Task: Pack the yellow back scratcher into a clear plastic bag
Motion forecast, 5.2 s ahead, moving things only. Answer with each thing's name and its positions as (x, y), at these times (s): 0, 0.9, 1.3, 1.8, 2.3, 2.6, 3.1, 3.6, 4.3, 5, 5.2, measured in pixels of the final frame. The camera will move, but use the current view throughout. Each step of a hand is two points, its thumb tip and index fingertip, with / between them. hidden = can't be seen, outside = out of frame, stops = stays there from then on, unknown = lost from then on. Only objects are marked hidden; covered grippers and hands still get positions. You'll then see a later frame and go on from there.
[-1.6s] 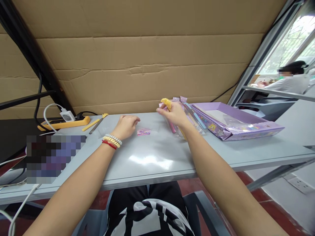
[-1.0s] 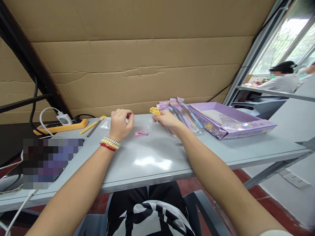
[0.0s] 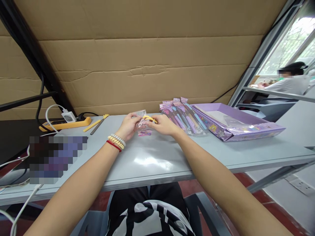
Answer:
yellow back scratcher: (157, 123) (155, 122) (151, 122) (140, 123) (143, 121) (142, 119) (139, 117) (137, 116) (132, 114) (135, 116) (135, 116)
clear plastic bag: (138, 117) (131, 117) (133, 111) (122, 108) (127, 109) (128, 107) (120, 106) (115, 107) (125, 109) (132, 113) (133, 114)
left hand: (142, 117)/(139, 115) (141, 114)/(145, 113) (142, 112)/(141, 110) (127, 107)/(127, 105) (133, 110)/(134, 108) (140, 115)/(139, 113) (150, 128)/(149, 124) (123, 108)/(125, 109) (129, 109)/(130, 111) (139, 116)/(140, 117) (143, 119)/(140, 117)
right hand: (146, 122)/(152, 126) (147, 119)/(150, 118) (147, 118)/(150, 122) (149, 141)/(152, 138) (148, 132)/(155, 136) (147, 130)/(153, 134) (146, 126)/(153, 131) (150, 125)/(150, 117) (151, 127)/(148, 115) (147, 132)/(148, 121) (147, 133)/(148, 122)

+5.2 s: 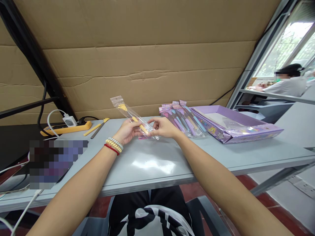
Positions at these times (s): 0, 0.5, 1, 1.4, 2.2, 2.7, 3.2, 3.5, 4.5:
yellow back scratcher: (135, 120) (133, 118) (126, 117) (128, 117) (135, 118) (136, 118) (142, 118) (141, 118) (155, 117)
clear plastic bag: (133, 117) (131, 116) (125, 115) (125, 114) (131, 112) (132, 114) (139, 112) (139, 113) (157, 112)
left hand: (143, 123)/(140, 121) (146, 125)/(141, 121) (138, 123)/(134, 119) (142, 125)/(137, 118) (149, 128)/(143, 120) (149, 130)/(142, 120) (152, 133)/(148, 123) (153, 134)/(148, 124) (150, 138)/(153, 128)
right hand: (147, 137)/(147, 125) (147, 133)/(147, 124) (150, 138)/(147, 123) (150, 132)/(148, 130) (148, 127)/(151, 129) (149, 124)/(151, 122) (147, 132)/(148, 130) (147, 133)/(149, 131) (147, 144)/(148, 142)

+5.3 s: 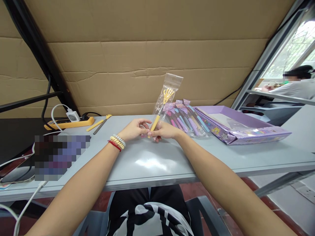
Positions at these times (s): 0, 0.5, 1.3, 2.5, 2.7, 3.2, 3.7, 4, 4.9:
yellow back scratcher: (159, 113) (166, 109) (166, 109) (157, 111) (158, 111) (163, 111) (162, 111) (161, 111) (161, 117)
clear plastic bag: (162, 105) (169, 102) (167, 102) (158, 105) (159, 104) (164, 104) (163, 105) (162, 104) (167, 110)
gray-handled back scratcher with yellow claw: (102, 124) (102, 124) (100, 123) (110, 123) (113, 122) (120, 122) (125, 126) (126, 126) (135, 120)
left hand: (151, 132)/(152, 124) (138, 129)/(140, 126) (111, 122)/(105, 120) (110, 123)/(105, 125) (112, 124)/(109, 125) (119, 120)/(118, 124) (124, 128)/(123, 128) (134, 128)/(134, 125) (150, 135)/(146, 135)
right hand: (147, 137)/(150, 137) (156, 126)/(160, 131) (159, 127)/(162, 130) (154, 130)/(157, 130) (154, 130)/(157, 131) (157, 129)/(160, 131) (157, 129)/(161, 133) (156, 130)/(160, 133) (146, 131)/(152, 136)

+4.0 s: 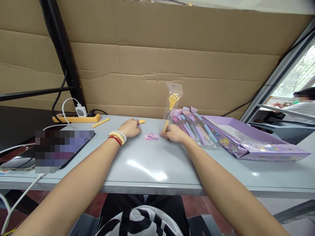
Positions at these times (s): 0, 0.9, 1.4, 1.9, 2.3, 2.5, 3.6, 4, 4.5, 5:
yellow back scratcher: (168, 116) (169, 121) (150, 111) (153, 116) (156, 120) stops
clear plastic bag: (170, 109) (176, 115) (154, 105) (158, 111) (161, 116) (162, 117) (161, 118) stops
gray-handled back scratcher with yellow claw: (132, 127) (141, 121) stops
pink and purple label card: (153, 136) (153, 136) (153, 136) (172, 116) (179, 114) (180, 112) (187, 108) (185, 109) (188, 108) (189, 109)
left hand: (140, 130)/(139, 127) (156, 138)/(151, 138) (142, 127)/(140, 128) (141, 129)/(140, 131) (142, 130)/(140, 133) (142, 131)/(141, 133) (139, 129)/(141, 129) stops
right hand: (161, 135)/(165, 138) (153, 134)/(157, 140) (154, 137)/(155, 135) (170, 118)/(172, 121) (176, 116)/(178, 119) (178, 116)/(180, 119) (188, 111)/(190, 112) (186, 111)/(189, 112) (190, 107)/(191, 109) (193, 108)/(195, 109)

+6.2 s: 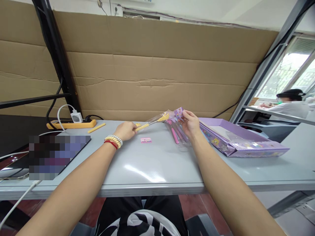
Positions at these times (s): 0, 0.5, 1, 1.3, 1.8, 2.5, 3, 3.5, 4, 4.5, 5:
yellow back scratcher: (150, 124) (149, 122) (149, 122) (148, 122) (148, 122) (149, 123) (150, 124) (149, 123) (149, 124) (149, 127) (146, 130)
clear plastic bag: (155, 121) (155, 118) (154, 118) (154, 118) (154, 118) (154, 120) (155, 121) (153, 120) (153, 121) (153, 125) (150, 129)
pink and purple label card: (179, 113) (177, 112) (176, 112) (176, 112) (176, 113) (175, 114) (174, 115) (171, 115) (172, 117) (171, 118) (164, 125)
right hand: (181, 110)/(183, 112) (180, 112)/(183, 112) (178, 113)/(182, 112) (177, 113)/(181, 113) (176, 114)/(181, 113) (175, 117)/(176, 115) (175, 118)/(177, 116) (173, 118)/(172, 116) (173, 119)/(173, 116) (173, 121)/(173, 115) (167, 126)/(167, 120)

